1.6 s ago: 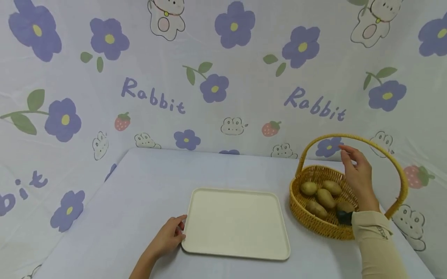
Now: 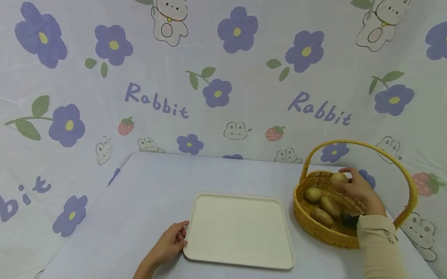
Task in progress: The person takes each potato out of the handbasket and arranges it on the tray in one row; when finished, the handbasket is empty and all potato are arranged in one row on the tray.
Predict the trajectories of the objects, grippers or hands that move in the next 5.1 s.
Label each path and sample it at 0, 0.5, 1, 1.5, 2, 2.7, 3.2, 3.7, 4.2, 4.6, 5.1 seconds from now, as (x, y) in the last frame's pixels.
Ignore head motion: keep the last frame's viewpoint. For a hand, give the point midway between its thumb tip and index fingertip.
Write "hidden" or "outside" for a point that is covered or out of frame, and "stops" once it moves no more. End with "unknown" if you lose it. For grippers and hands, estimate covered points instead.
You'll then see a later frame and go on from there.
round yellow-brown potato: (312, 189) (283, 183) (227, 203) (204, 200) stops

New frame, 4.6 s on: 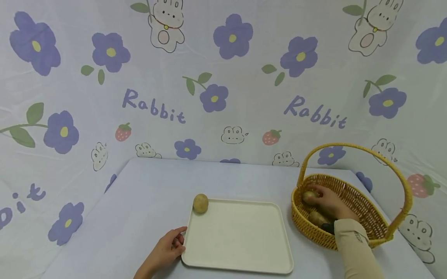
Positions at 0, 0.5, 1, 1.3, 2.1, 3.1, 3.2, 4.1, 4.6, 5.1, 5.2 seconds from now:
small yellowish potato: (309, 198) (311, 192) (286, 180) (244, 194) (218, 205) stops
oblong yellow potato: (329, 210) (329, 210) (329, 210) (329, 210) (329, 210) (329, 210) (329, 210) (329, 210) (329, 210) (327, 203) (325, 196)
right hand: (303, 188) (304, 185) (281, 176) (244, 189) (220, 197) (226, 190) (232, 186) (321, 168) (318, 188) (315, 194) (313, 188)

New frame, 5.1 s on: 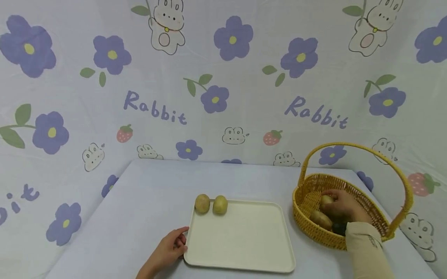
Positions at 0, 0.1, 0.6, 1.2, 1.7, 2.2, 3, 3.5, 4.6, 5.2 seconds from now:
oblong yellow potato: (328, 203) (326, 196) (306, 180) (262, 194) (241, 206) stops
right hand: (317, 194) (315, 188) (298, 171) (260, 182) (242, 193) (239, 196) (239, 199) (240, 199) (314, 168) (341, 177)

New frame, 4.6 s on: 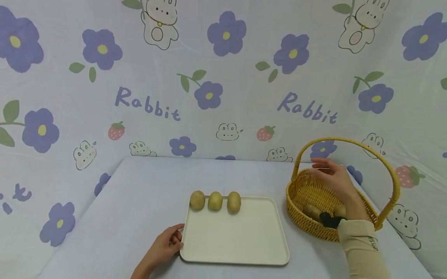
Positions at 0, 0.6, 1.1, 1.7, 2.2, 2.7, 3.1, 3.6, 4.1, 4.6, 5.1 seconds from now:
round brown potato: (340, 212) (340, 212) (340, 212) (338, 206) (300, 180) (255, 199) (252, 204) stops
right hand: (306, 163) (332, 171) (326, 183) (324, 196) (293, 174) (254, 190) (252, 195) (254, 190) (289, 172) (316, 170) (304, 201)

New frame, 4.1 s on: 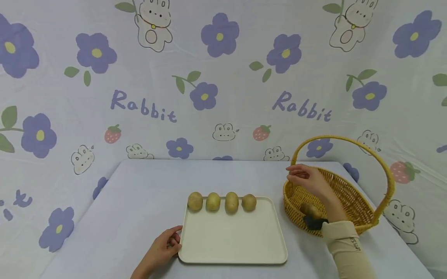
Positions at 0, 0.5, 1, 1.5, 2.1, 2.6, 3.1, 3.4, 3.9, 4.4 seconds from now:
elongated blotchy brown potato: (310, 210) (310, 210) (308, 208) (304, 194) (270, 181) (263, 199) stops
right hand: (285, 170) (312, 168) (301, 199) (298, 185) (270, 171) (262, 187) stops

